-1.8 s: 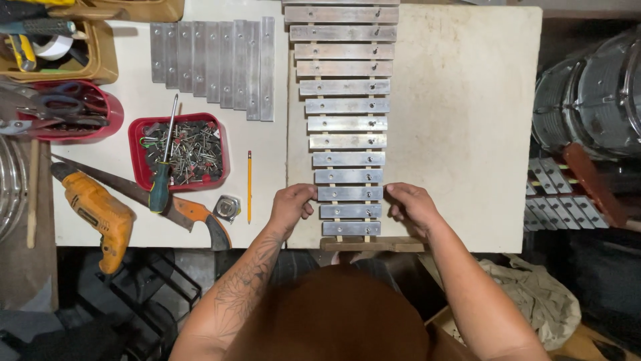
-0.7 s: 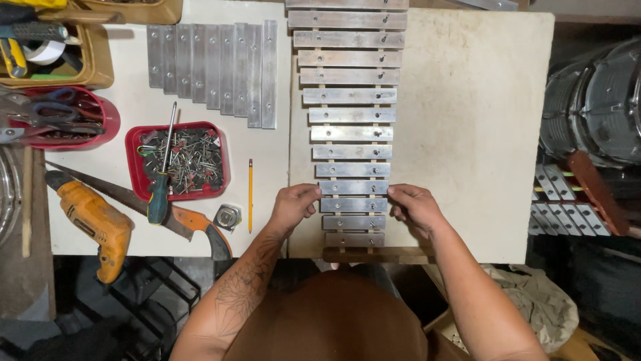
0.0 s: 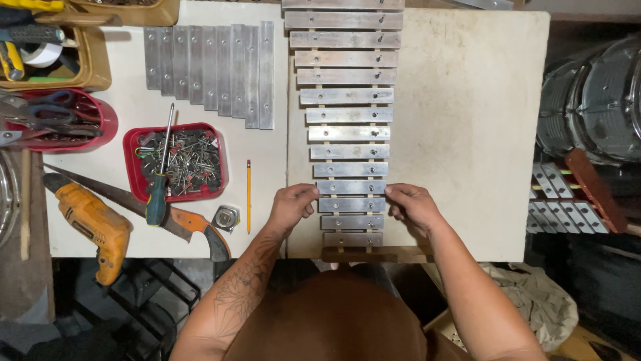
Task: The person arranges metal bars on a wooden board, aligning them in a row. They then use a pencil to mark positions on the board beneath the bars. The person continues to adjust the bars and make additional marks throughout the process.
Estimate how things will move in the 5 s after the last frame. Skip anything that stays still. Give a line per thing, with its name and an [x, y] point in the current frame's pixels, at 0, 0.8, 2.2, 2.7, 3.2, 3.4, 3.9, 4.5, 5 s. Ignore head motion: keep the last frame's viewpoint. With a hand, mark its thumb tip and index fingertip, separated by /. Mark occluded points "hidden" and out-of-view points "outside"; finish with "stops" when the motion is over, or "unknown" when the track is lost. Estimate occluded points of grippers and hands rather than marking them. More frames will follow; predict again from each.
left hand: [317, 190]/[317, 189] [305, 179]/[310, 178] [310, 139]/[311, 142] [311, 140]/[312, 141] [311, 141]/[312, 140] [303, 132]/[306, 132] [311, 119]/[313, 121] stops
right hand: [386, 191]/[384, 190] [396, 179]/[391, 180] [414, 139]/[421, 125] stops

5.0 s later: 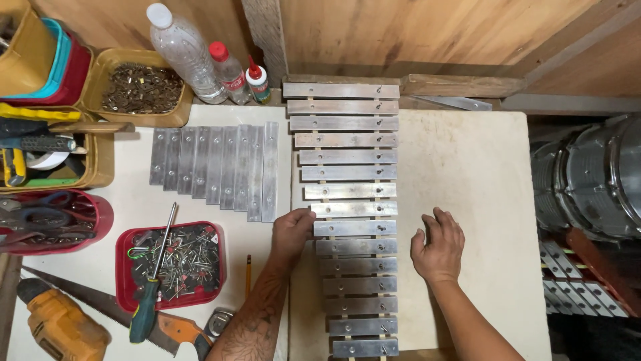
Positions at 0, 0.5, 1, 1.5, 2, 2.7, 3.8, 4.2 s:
left hand: [312, 215]/[315, 215] [307, 206]/[311, 207] [305, 193]/[309, 193] [305, 177]/[308, 178] [305, 178]/[310, 180] [306, 177]/[310, 180] [301, 162]/[306, 167] [301, 161]/[307, 165]

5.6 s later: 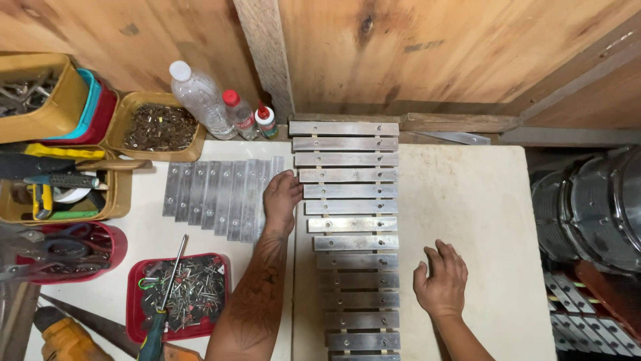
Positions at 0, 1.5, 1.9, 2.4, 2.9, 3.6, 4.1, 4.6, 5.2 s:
left hand: [290, 175]/[292, 173] [290, 157]/[293, 160] [288, 147]/[292, 144] [284, 128]/[289, 132] [284, 129]/[290, 131] [286, 207]/[287, 202] outside unknown
right hand: [423, 265]/[427, 250] [424, 266]/[426, 251] [424, 266]/[427, 250] [423, 265]/[427, 250] [423, 265]/[426, 251] [425, 267]/[428, 252] [439, 277]/[439, 257] outside outside

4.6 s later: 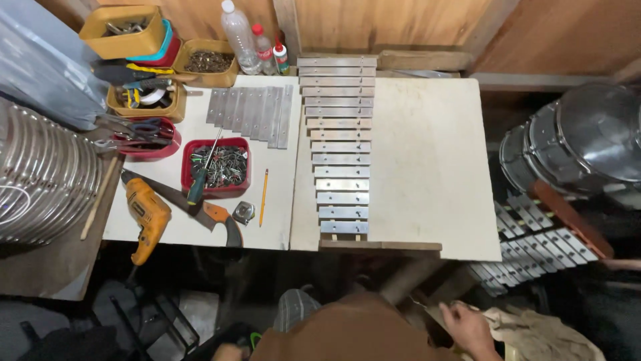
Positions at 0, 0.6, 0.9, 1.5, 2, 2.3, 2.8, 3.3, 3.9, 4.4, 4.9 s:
right hand: [442, 306]/[458, 323] [410, 325]/[413, 329] [406, 353]/[412, 351] [414, 317]/[414, 317] [370, 253]/[369, 227] stops

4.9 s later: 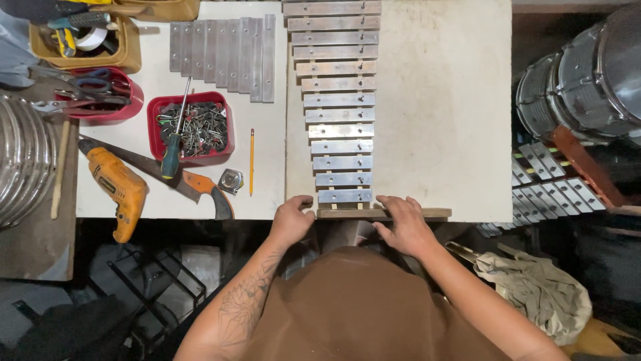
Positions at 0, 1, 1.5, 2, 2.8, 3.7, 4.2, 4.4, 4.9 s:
yellow pencil: [252, 161] [260, 160] [282, 204] [300, 210] [307, 209] stops
left hand: [312, 212]/[312, 200] [258, 175]/[258, 173] [274, 212]/[277, 205] [291, 215]/[298, 208] [302, 209]/[304, 206] stops
right hand: [376, 225]/[376, 197] [382, 225]/[385, 206] [380, 226]/[385, 213] [348, 210]/[341, 237] [340, 209]/[338, 228] [419, 202]/[441, 214] [416, 205]/[423, 214] stops

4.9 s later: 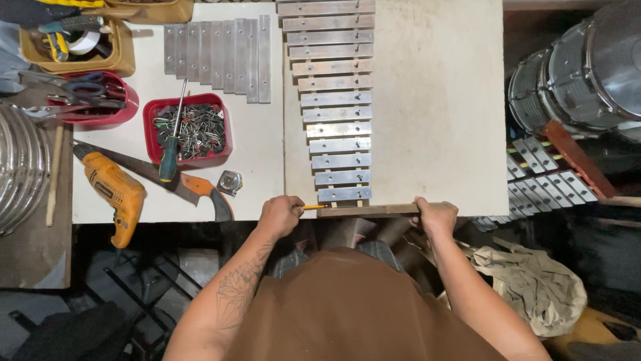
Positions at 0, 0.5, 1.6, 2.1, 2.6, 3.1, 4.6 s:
yellow pencil: [306, 208] [307, 208] [300, 214] [299, 216] [306, 216] [301, 208] [306, 187]
left hand: [300, 210]/[303, 207] [301, 209]/[304, 207] [302, 225]/[299, 219] [308, 225]/[303, 209] [315, 218]/[316, 211] [312, 214]/[309, 207] [318, 197]/[315, 193]
right hand: [414, 199]/[423, 209] [410, 202]/[420, 209] [418, 196]/[445, 201] [426, 202]/[443, 199] [418, 203]/[435, 200] [419, 208]/[441, 197] [377, 214]/[373, 193]

